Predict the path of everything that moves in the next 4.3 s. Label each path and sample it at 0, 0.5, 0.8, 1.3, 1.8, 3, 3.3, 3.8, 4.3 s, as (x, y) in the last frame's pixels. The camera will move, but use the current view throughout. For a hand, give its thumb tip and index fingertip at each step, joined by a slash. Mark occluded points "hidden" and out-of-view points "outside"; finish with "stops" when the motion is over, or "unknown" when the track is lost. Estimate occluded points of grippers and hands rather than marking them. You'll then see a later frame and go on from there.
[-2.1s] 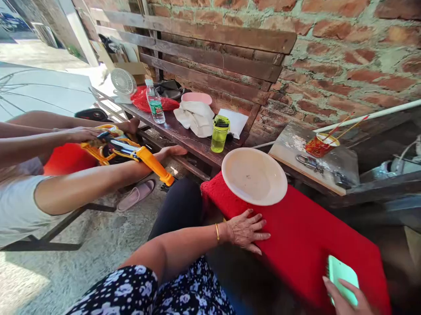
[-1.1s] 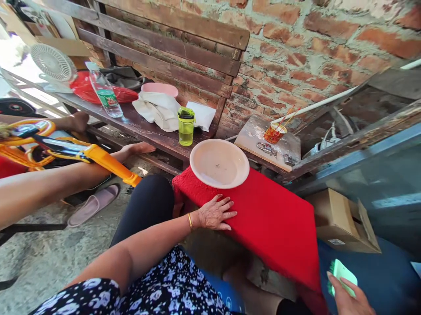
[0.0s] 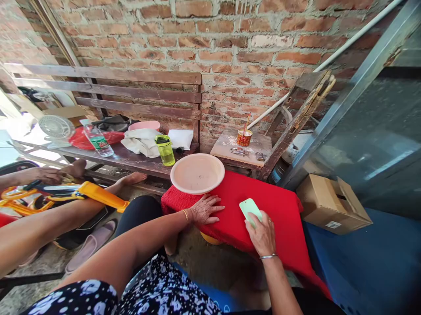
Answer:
mint green scrub brush: (251, 211) (317, 234) (241, 204) (304, 223) (240, 189) (254, 189) (258, 189) (265, 194) (281, 207)
right hand: (251, 221)/(251, 214) (303, 231)/(313, 233) (241, 210)/(243, 206) (292, 219)/(302, 223) (237, 193)/(240, 191) unknown

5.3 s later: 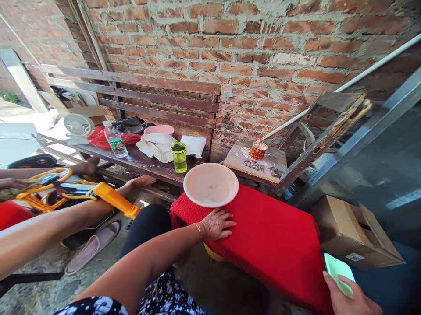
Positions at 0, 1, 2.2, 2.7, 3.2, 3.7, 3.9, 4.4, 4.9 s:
mint green scrub brush: (339, 273) hidden (310, 266) (293, 261) (310, 257) (267, 232) (311, 255) (256, 230) (287, 240)

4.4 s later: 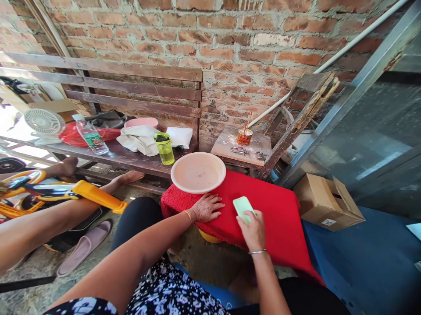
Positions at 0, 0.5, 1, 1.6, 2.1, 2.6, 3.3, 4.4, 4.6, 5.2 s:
mint green scrub brush: (243, 209) (271, 215) (268, 212) (240, 207) (244, 207) (245, 213) stops
left hand: (220, 213)/(225, 206) (220, 214)/(225, 206) (219, 212)/(222, 205) (205, 214)/(210, 214) (201, 213)/(207, 212) (200, 213)/(204, 211) (201, 214)/(212, 207) (202, 212)/(203, 209) (203, 212)/(206, 210) (204, 212)/(208, 210)
right hand: (241, 215)/(244, 213) (267, 218)/(270, 219) (262, 215)/(267, 216) (235, 213)/(238, 212) (238, 218)/(242, 212) (238, 223)/(243, 216) stops

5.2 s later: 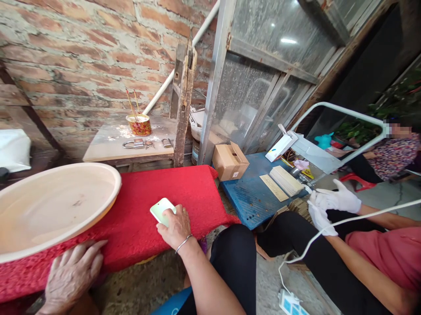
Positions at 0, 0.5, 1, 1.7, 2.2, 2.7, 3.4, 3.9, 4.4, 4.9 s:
mint green scrub brush: (163, 212) (167, 208) (137, 210) (179, 194) (185, 189) (154, 191) (175, 179) (138, 178) (223, 179) (152, 221)
left hand: (95, 253)/(106, 243) (101, 249)/(111, 240) (89, 249)/(102, 242) (84, 251)/(100, 241) (105, 245)/(109, 232) (104, 244)/(110, 233) (103, 244)/(111, 233) (102, 244)/(110, 235) (108, 243)/(112, 232) (107, 242)/(112, 229)
right hand: (156, 228)/(163, 216) (164, 218)/(168, 215) (134, 223)/(137, 216) (172, 202)/(176, 198) (179, 196)/(182, 195) (154, 200)/(156, 197) (170, 186)/(174, 185) (135, 187)/(137, 184) (219, 179)/(222, 180) (152, 235)/(151, 230)

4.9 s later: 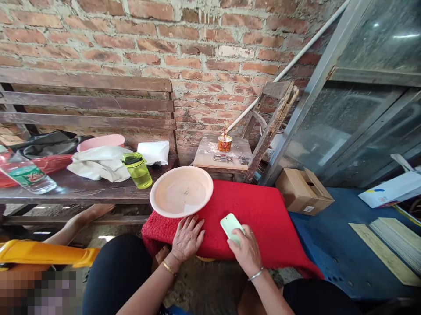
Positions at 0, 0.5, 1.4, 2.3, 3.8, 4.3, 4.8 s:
mint green scrub brush: (232, 227) (309, 240) (302, 235) (288, 218) (225, 218) (300, 224) (223, 226)
right hand: (231, 240)/(231, 235) (302, 244)/(307, 245) (294, 238)/(298, 237) (283, 222)/(286, 220) (225, 228)/(224, 223) (293, 225)/(296, 227) (222, 237)/(222, 233)

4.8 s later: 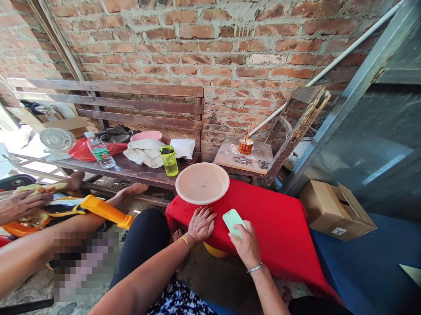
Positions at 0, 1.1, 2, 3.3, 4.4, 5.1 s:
mint green scrub brush: (234, 222) (237, 226) (242, 229) (244, 230) hidden (303, 261)
left hand: (212, 220)/(218, 214) (213, 221)/(218, 214) (214, 221)/(217, 214) (217, 223)/(219, 215) (200, 215)/(201, 218) (199, 214)/(200, 213)
right hand: (232, 232)/(233, 228) (233, 232)/(237, 230) (238, 236)/(240, 231) (238, 237)/(244, 231) unknown

